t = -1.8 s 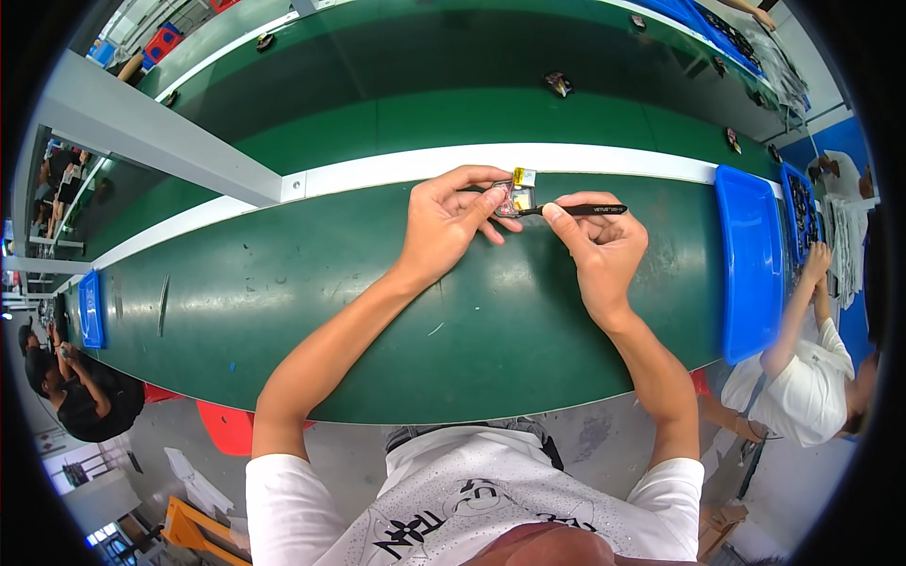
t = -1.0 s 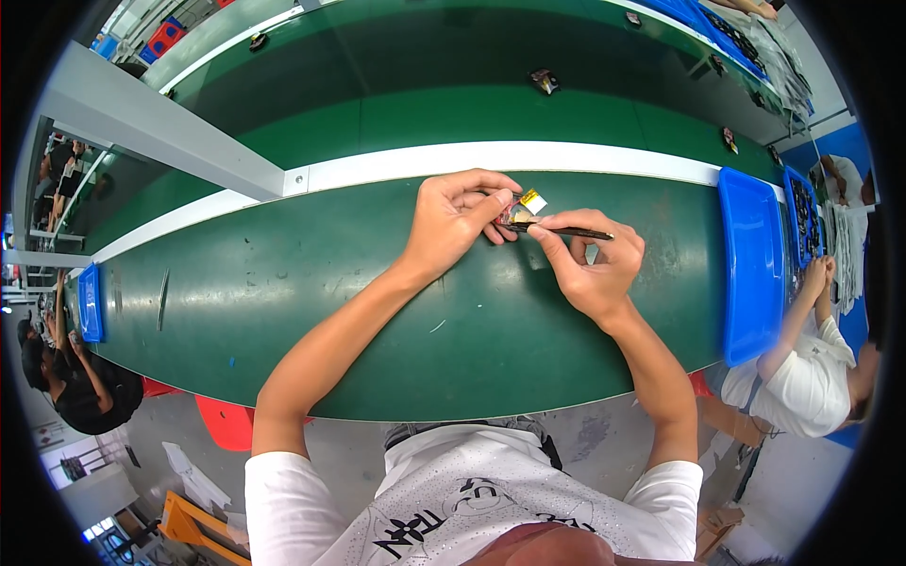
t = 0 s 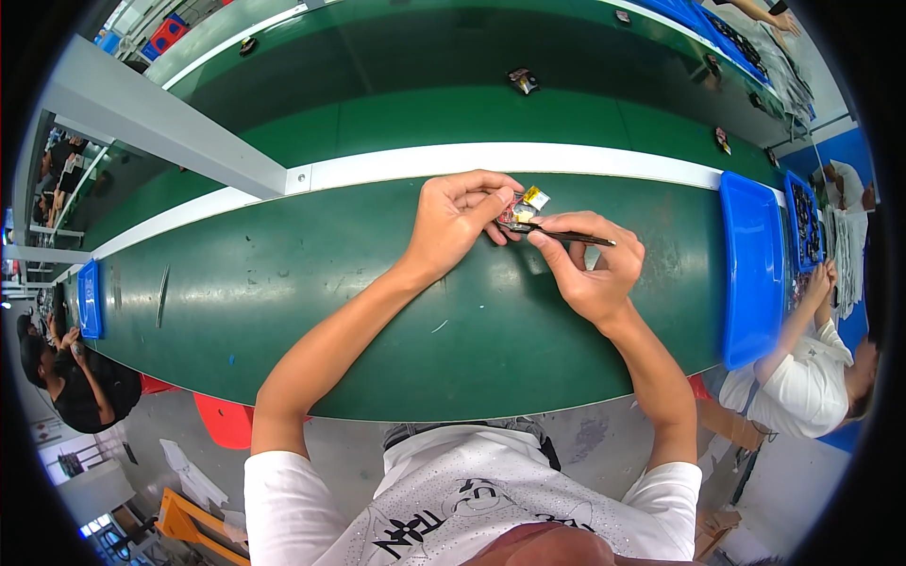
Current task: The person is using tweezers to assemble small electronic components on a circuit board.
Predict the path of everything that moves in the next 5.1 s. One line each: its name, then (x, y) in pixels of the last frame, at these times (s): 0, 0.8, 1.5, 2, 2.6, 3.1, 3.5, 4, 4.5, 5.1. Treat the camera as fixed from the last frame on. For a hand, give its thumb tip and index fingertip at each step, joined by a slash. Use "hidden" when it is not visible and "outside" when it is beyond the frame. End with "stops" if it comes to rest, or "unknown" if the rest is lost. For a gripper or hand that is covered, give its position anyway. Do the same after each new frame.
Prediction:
black tweezers: (562, 235) (555, 244) (557, 248) (550, 253) (572, 200) (571, 201) (581, 195) (603, 190) (580, 205) (585, 201)
small black circuit module with battery: (521, 209) (520, 211) (528, 213) (524, 217) (405, 66) (344, 81) stops
small black circuit module with battery: (524, 81) (524, 81) (524, 81) (524, 81) (524, 81) (524, 81) (455, 101) (535, 200) (540, 201) (543, 204)
left hand: (510, 190)/(522, 190) (509, 192)/(520, 190) (522, 211)/(527, 197) (509, 206)/(511, 195) (379, 78)/(376, 78) (432, 68)/(432, 65) (434, 88)/(424, 89) (511, 186)/(513, 179) (524, 192)/(522, 181) (525, 195)/(528, 185)
right hand: (537, 233)/(549, 223) (532, 239)/(542, 233) (535, 238)/(537, 238) (530, 239)/(529, 240) (553, 198)/(563, 189) (553, 197)/(565, 191) (562, 195)/(570, 187) (583, 191)/(593, 183) (561, 207)/(573, 199) (566, 205)/(572, 195)

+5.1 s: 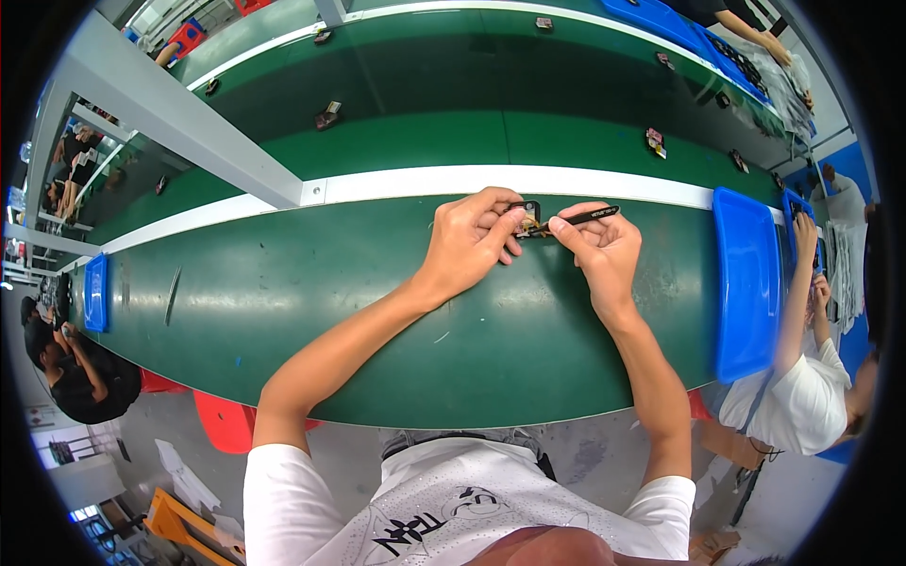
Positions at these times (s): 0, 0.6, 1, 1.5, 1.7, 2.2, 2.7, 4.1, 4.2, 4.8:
black tweezers: (573, 219) (574, 230) (571, 237) (572, 243) (571, 240) (568, 239) (569, 240) (559, 264) (560, 263) (583, 233)
small black circuit module with battery: (528, 219) (529, 224) (524, 218) (526, 219) (527, 219) (523, 220) (525, 221) (534, 227) (536, 226) (489, 85)
left hand: (518, 213)/(521, 204) (521, 213)/(526, 208) (519, 210)/(524, 203) (514, 207)/(521, 202) (514, 208)/(521, 204) (513, 208)/(522, 204) (516, 210)/(523, 205) (520, 224)/(520, 212) (519, 223)/(519, 212) (422, 87)/(410, 78)
right hand: (556, 222)/(562, 214) (555, 230)/(563, 225) (552, 232)/(559, 229) (549, 238)/(556, 234) (550, 235)/(558, 233) (547, 238)/(556, 232) (548, 237)/(556, 231) (539, 251)/(540, 254) (539, 251)/(540, 253) (562, 227)/(574, 223)

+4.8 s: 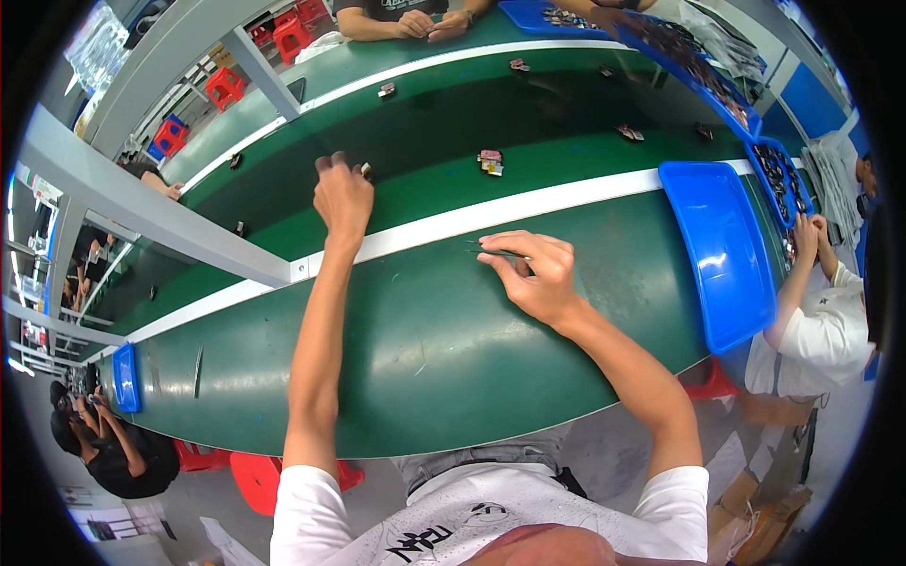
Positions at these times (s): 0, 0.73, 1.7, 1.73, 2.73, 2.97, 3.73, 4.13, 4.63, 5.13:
black tweezers: (504, 255) (495, 258) (497, 255) (495, 254) (503, 233) (521, 227) (518, 237) (510, 240) (525, 242) (522, 252)
small black circuit module with battery: (490, 163) (472, 170) (443, 230) (442, 234) (451, 239) (460, 240) (468, 240) (459, 241) (468, 246) (473, 250)
left hand: (359, 167)/(349, 162) (468, 156)/(462, 150) (424, 216)/(428, 215) (425, 224)/(430, 220) (436, 236)/(440, 230) (440, 236)/(443, 229) (451, 240)/(455, 230) (443, 240)/(448, 230) (456, 245)/(459, 233) (467, 249)/(472, 239)
right hand: (485, 255)/(491, 249) (480, 260)/(487, 255) (481, 261)/(488, 253) (483, 260)/(489, 252) (492, 245)/(501, 231) (502, 240)/(512, 229) (509, 245)/(517, 238) (500, 246)/(507, 239) (510, 248)/(519, 238) (506, 259)/(512, 249)

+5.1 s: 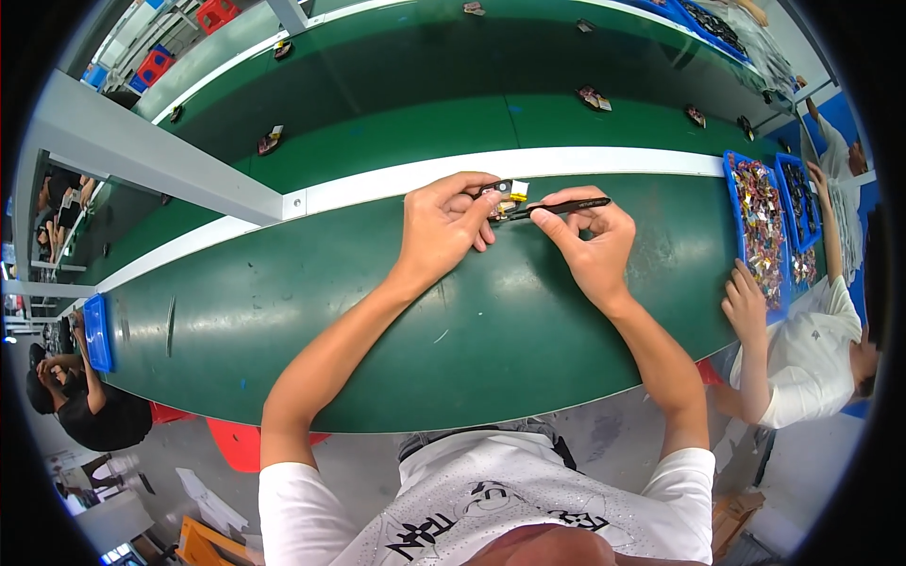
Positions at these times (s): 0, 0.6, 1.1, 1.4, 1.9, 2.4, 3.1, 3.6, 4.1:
black tweezers: (556, 208) (566, 212) (562, 212) (561, 211) (564, 211) (532, 248) (569, 218) (576, 202) (573, 203)
small black circuit module with battery: (505, 198) (506, 191) (510, 195) (512, 195) (520, 203) (517, 198) (508, 190) (518, 195) (524, 200)
left hand: (495, 196)/(499, 186) (499, 189)/(499, 177) (503, 194)/(504, 180) (507, 199)/(507, 183) (510, 209)/(514, 186) (512, 195)/(511, 185) (502, 189)/(499, 176) (512, 200)/(509, 183) (515, 203)/(513, 185)
right hand: (538, 212)/(546, 203) (548, 212)/(558, 204) (542, 215)/(551, 205) (543, 214)/(551, 204) (546, 215)/(553, 208) (549, 248)/(536, 247) (552, 218)/(560, 210) (556, 206)/(565, 197) (555, 204)/(561, 196)

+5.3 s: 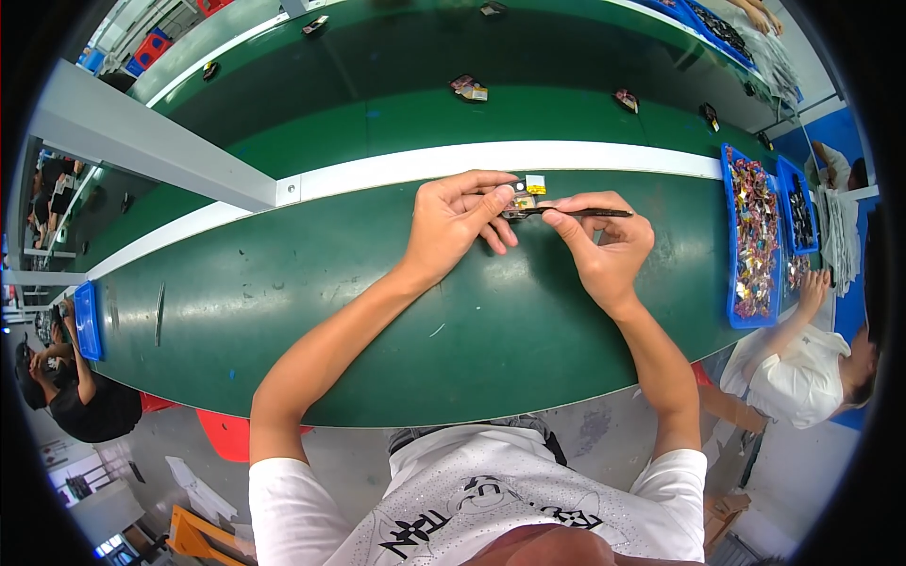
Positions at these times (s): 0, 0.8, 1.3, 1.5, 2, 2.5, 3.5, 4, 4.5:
black tweezers: (575, 212) (572, 221) (571, 218) (573, 213) (568, 216) (563, 229) (580, 201) (565, 204) (576, 188)
small black circuit module with battery: (524, 195) (519, 196) (518, 195) (519, 193) (519, 197) (522, 199) (383, 76) (333, 88) (283, 105)
small black circuit module with battery: (469, 89) (469, 89) (469, 89) (469, 89) (469, 89) (469, 89) (469, 89) (369, 100) (451, 128)
left hand: (509, 191)/(517, 182) (506, 191)/(515, 181) (508, 193)/(513, 181) (508, 192)/(513, 180) (508, 194)/(516, 182) (513, 200)/(517, 184) (367, 82)/(363, 72) (347, 75)/(343, 70) (404, 115)/(404, 116)
right hand: (550, 212)/(560, 207) (545, 217)/(555, 215) (548, 217)/(557, 214) (548, 216)/(557, 209) (546, 218)/(554, 207) (547, 222)/(551, 225) (561, 193)/(572, 190) (547, 201)/(558, 197) (555, 194)/(565, 185)

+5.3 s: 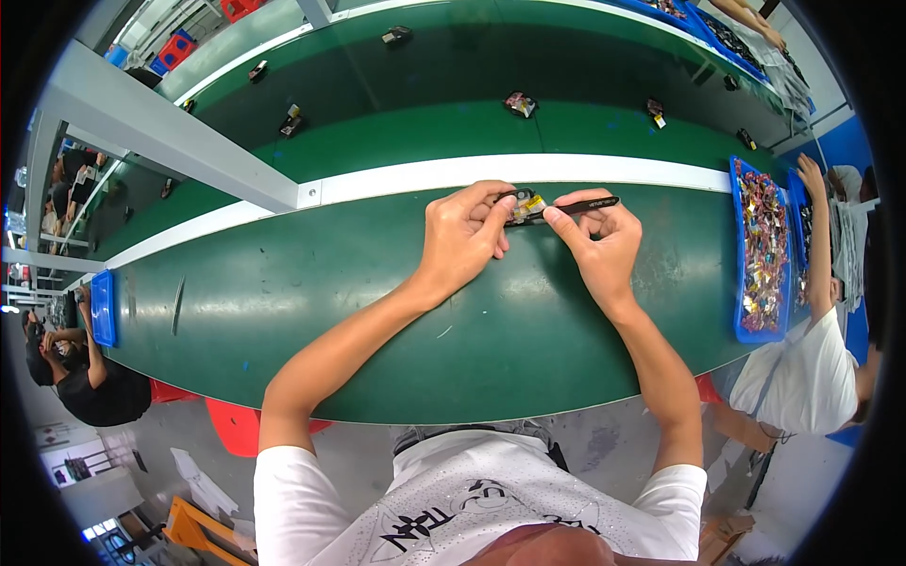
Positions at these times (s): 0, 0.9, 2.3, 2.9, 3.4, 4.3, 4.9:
black tweezers: (573, 208) (570, 209) (572, 221) (568, 241) (588, 211) stops
small black circuit module with battery: (525, 207) (527, 208) (528, 210) (528, 213) (417, 104) (332, 111) (332, 111)
small black circuit module with battery: (521, 103) (521, 103) (521, 103) (521, 103) (521, 103) (432, 112) (527, 208)
left hand: (512, 202)/(515, 192) (516, 204)/(519, 191) (513, 199)/(521, 195) (520, 209)/(524, 197) (404, 102)/(404, 97) (433, 96)/(418, 98) (524, 200)/(525, 199)
right hand: (551, 210)/(560, 205) (554, 211)/(561, 204) (551, 224)/(561, 216) (546, 233)/(554, 232) (569, 204)/(578, 202) (564, 204)/(572, 195) (560, 210)/(570, 202)

